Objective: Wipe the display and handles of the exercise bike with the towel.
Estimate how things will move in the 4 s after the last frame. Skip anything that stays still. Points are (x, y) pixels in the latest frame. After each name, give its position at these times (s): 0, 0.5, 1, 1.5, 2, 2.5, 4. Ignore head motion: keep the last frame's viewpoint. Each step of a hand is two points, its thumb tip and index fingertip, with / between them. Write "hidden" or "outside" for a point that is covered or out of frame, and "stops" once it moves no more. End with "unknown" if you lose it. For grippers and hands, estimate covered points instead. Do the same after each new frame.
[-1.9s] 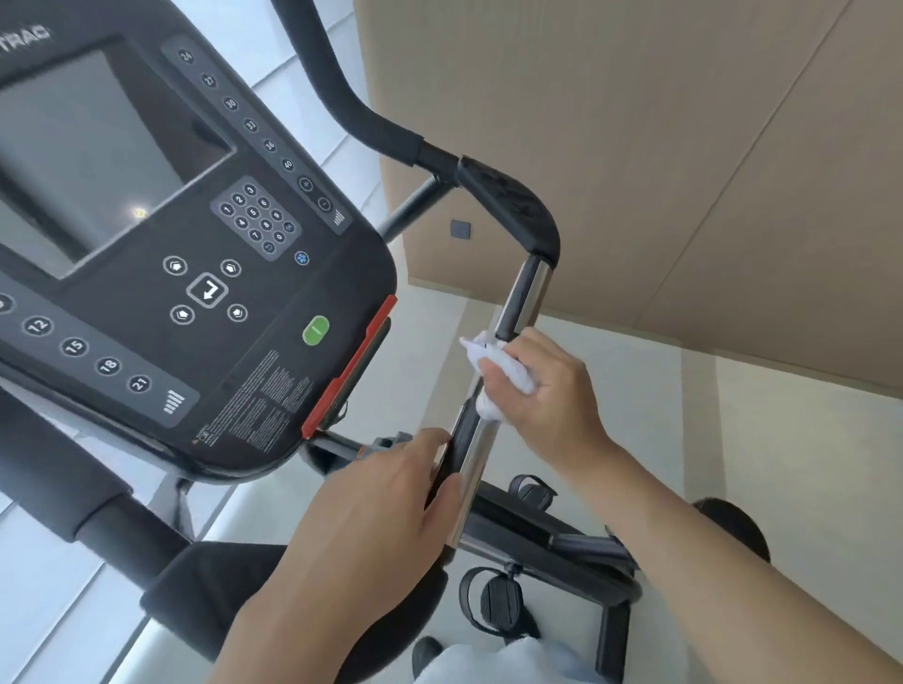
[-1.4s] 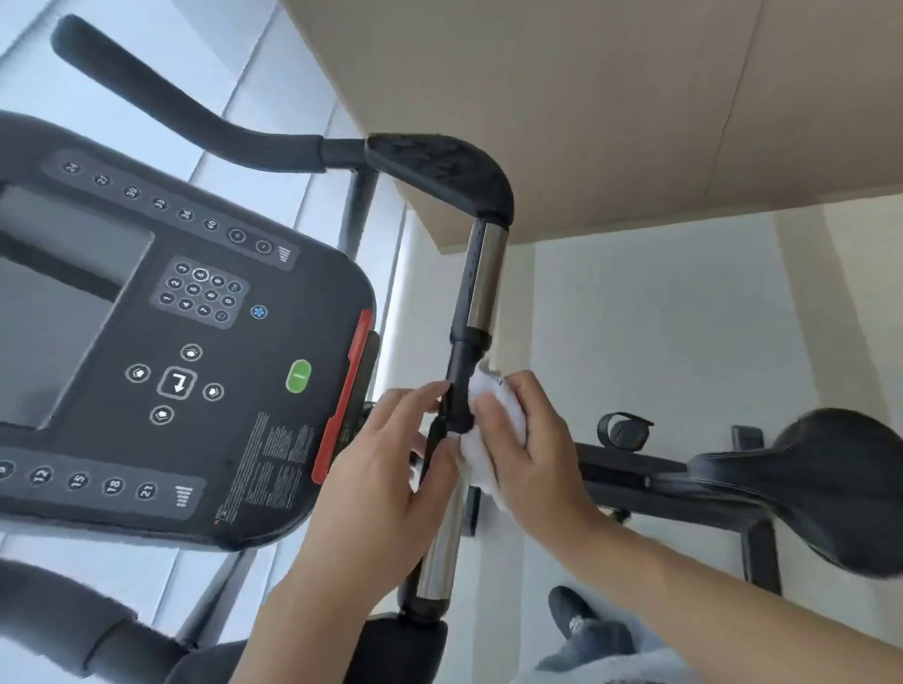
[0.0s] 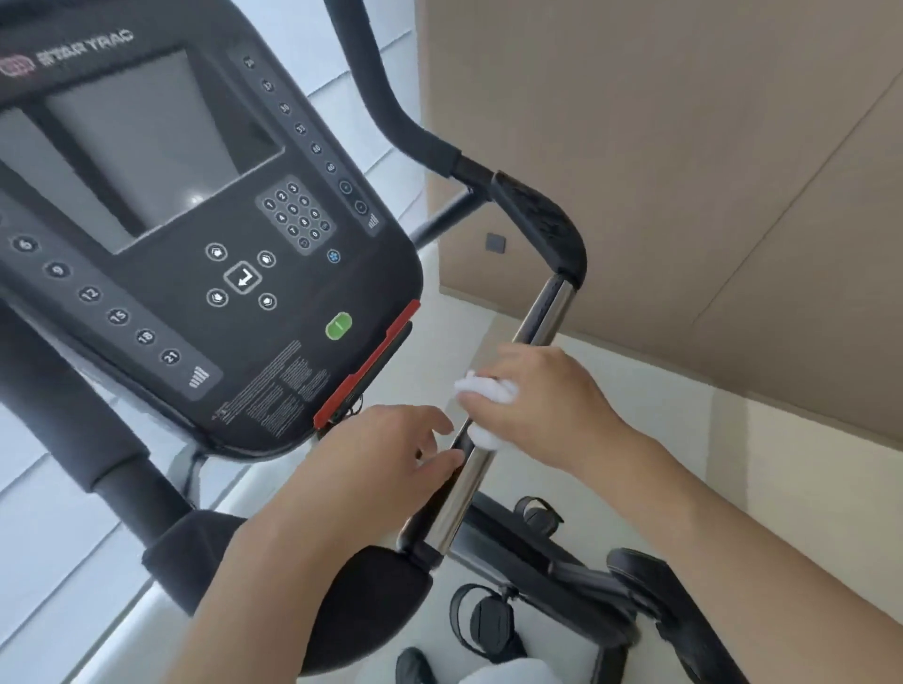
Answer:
small white towel: (485, 401) (469, 398) (471, 409) (509, 357) (523, 353) (537, 349) (562, 282)
left hand: (460, 441)/(457, 417) (459, 460)/(449, 440) (451, 459)/(437, 465) (474, 450)/(456, 455) (506, 392)/(515, 367) (520, 388)/(512, 366) (522, 379)/(518, 339)
right hand: (473, 396)/(495, 410) (469, 396)/(505, 381) (457, 401)/(494, 421) (493, 356)/(499, 357) (509, 351)/(508, 339) (527, 335)/(524, 328) (554, 268)/(567, 288)

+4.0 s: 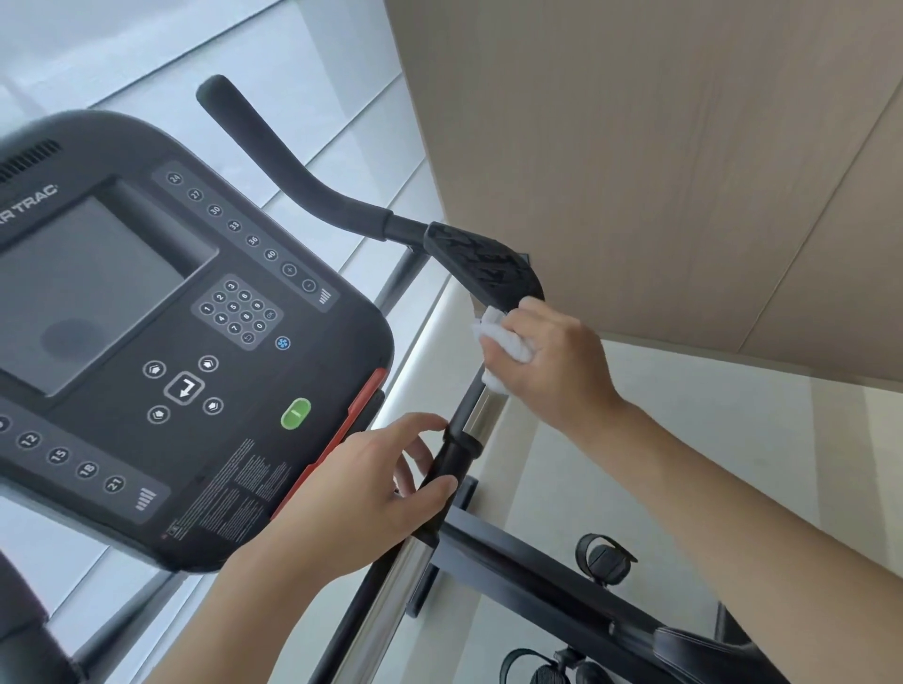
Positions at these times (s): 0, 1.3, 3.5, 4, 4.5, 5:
small white towel: (501, 343) (505, 431) (444, 407) (450, 380) (463, 346) (485, 341)
left hand: (452, 472)/(450, 420) (459, 471)/(465, 411) (450, 481)/(431, 483) (469, 504)/(431, 498) (436, 464)/(429, 468) (442, 470)/(443, 463)
right hand: (489, 329)/(510, 348) (512, 390)/(498, 406) (420, 414)/(451, 416) (445, 384)/(471, 361) (457, 338)/(492, 337) (469, 325)/(492, 343)

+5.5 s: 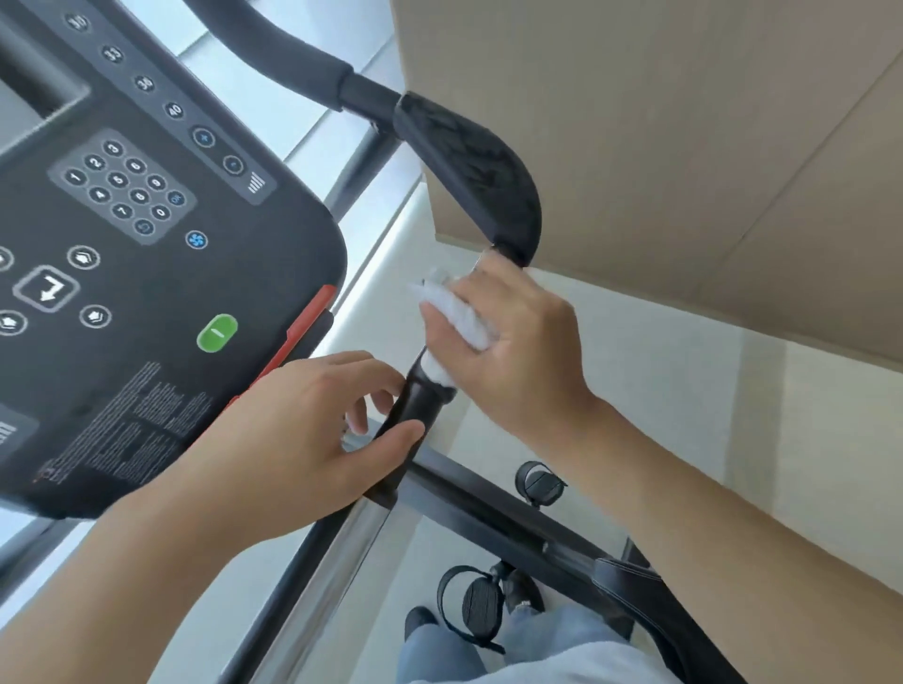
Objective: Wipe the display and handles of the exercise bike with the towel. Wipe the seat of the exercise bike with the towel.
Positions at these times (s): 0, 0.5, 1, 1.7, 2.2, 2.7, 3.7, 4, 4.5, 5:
small white towel: (451, 323) (439, 364) (445, 357) (490, 271) (516, 268) (495, 326) outside outside hidden hidden
left hand: (420, 423)/(408, 411) (427, 429)/(425, 394) (428, 432)/(425, 379) (426, 432)/(423, 376) (428, 432)/(424, 374) (416, 429)/(420, 374) (365, 649)/(378, 575) outside outside unknown
right hand: (433, 295)/(441, 293) (420, 336)/(437, 341) (427, 340)/(440, 339) (481, 250)/(496, 279) (512, 256)/(530, 290) (485, 308)/(499, 312) outside outside unknown

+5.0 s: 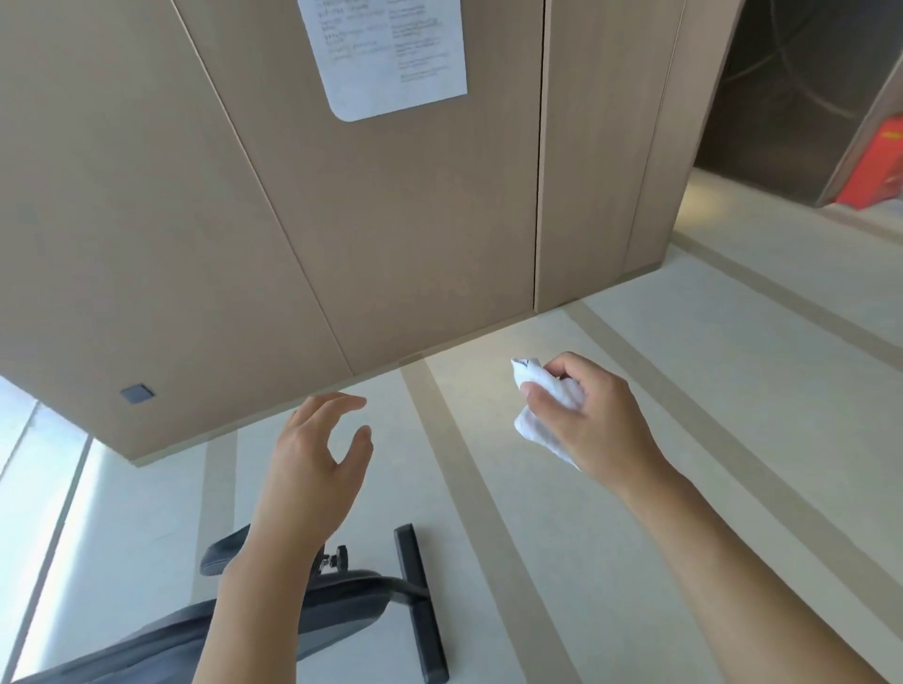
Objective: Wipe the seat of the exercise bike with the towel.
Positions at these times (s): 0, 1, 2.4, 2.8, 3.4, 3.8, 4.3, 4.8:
small white towel: (546, 405) (462, 272) (276, 179) (207, 196) (25, 231) outside outside outside
left hand: (361, 427)/(364, 403) (354, 300)/(358, 288) (216, 210)/(212, 205) (149, 224)/(144, 220) outside outside outside outside
right hand: (533, 385)/(550, 400) (453, 264)/(463, 271) (266, 175)/(275, 179) (196, 194)/(205, 197) (1, 227)/(24, 231) outside outside outside

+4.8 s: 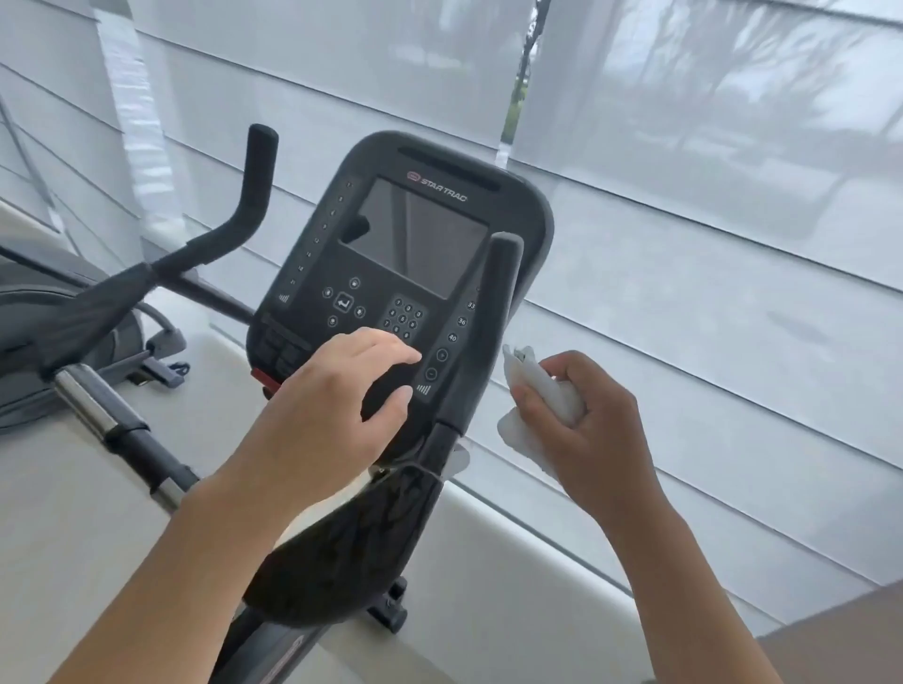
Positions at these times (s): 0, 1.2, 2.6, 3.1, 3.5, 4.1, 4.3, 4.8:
small white towel: (538, 402) (482, 233) (484, 237) (484, 244) (472, 280) (489, 259) (475, 331) (504, 312)
left hand: (404, 388)/(416, 357) (460, 328)/(472, 299) (461, 325)/(476, 292) (440, 315)/(453, 289) (444, 321)/(457, 298) (450, 330)/(462, 308) (444, 327)/(455, 312) (452, 329)/(466, 315)
right hand: (519, 384)/(540, 396) (468, 219)/(473, 242) (477, 221)/(502, 240) (484, 237)/(489, 240) (472, 271)/(480, 279) (484, 257)/(492, 261) (469, 334)/(479, 333) (506, 290)/(512, 315)

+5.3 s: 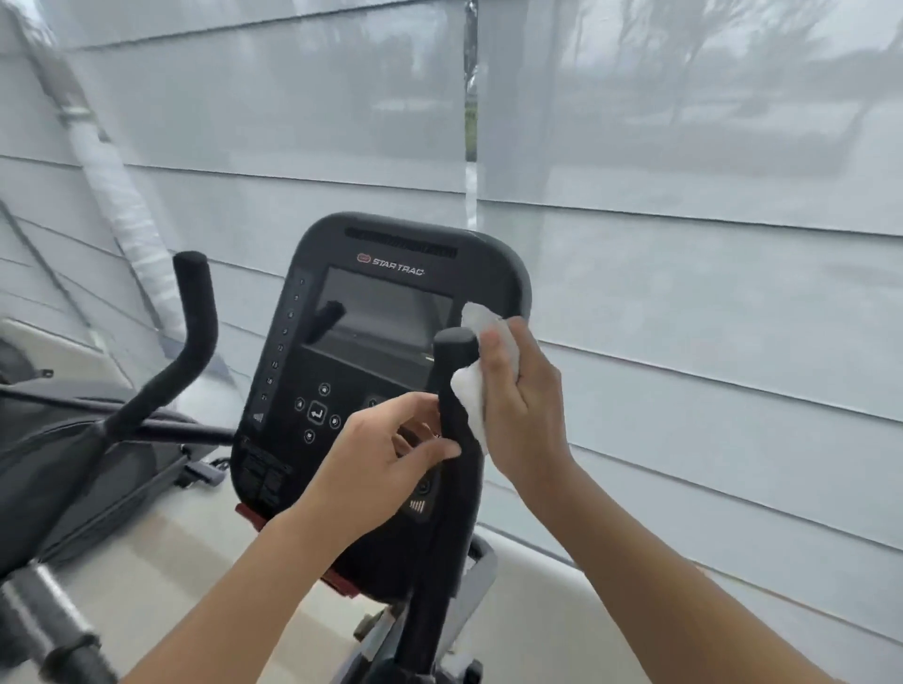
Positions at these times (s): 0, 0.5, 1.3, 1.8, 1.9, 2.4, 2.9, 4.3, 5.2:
small white towel: (481, 369) (484, 367) (493, 462) (489, 416) (486, 458) (462, 331) (435, 444) (429, 478) (427, 492)
left hand: (450, 444)/(453, 417) (446, 448)/(458, 426) (443, 452)/(478, 413) (444, 450)/(466, 430) (442, 449)/(460, 430) (455, 449)/(457, 433) (439, 463)/(443, 438) (422, 477)/(442, 447) (410, 446)/(434, 460)
right hand: (490, 326)/(464, 340) (485, 324)/(470, 348) (492, 415)/(493, 450) (494, 368)/(476, 394) (494, 406)/(469, 429) (444, 302)/(453, 291) (418, 448)/(441, 441) (411, 481)/(436, 477) (402, 491)/(422, 491)

